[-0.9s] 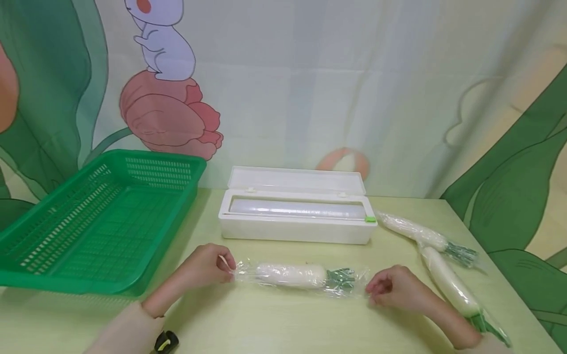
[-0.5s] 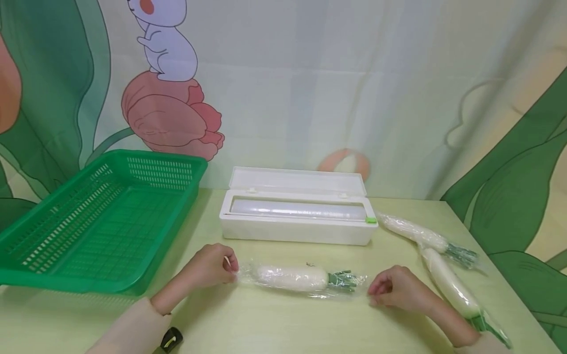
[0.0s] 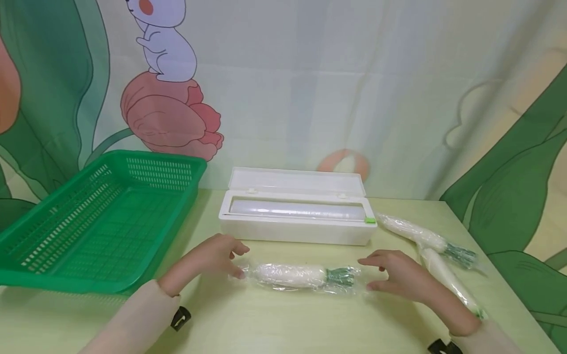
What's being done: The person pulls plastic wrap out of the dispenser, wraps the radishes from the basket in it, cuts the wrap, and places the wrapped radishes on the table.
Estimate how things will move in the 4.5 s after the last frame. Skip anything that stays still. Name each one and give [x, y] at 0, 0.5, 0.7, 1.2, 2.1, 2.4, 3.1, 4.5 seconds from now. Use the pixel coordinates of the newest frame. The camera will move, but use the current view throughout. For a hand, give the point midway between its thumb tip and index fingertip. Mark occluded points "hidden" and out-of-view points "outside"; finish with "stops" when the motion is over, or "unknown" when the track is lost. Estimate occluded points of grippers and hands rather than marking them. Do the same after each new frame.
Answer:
white radish in plastic wrap: [299, 276] [300, 277] [300, 279] [301, 279] [301, 291] [300, 290] [300, 292] hidden
left hand: [249, 258] [248, 266] [246, 263] [248, 269] [245, 282] stops
right hand: [357, 268] [354, 276] [354, 276] [354, 281] [352, 290] [353, 285] [353, 290] unknown

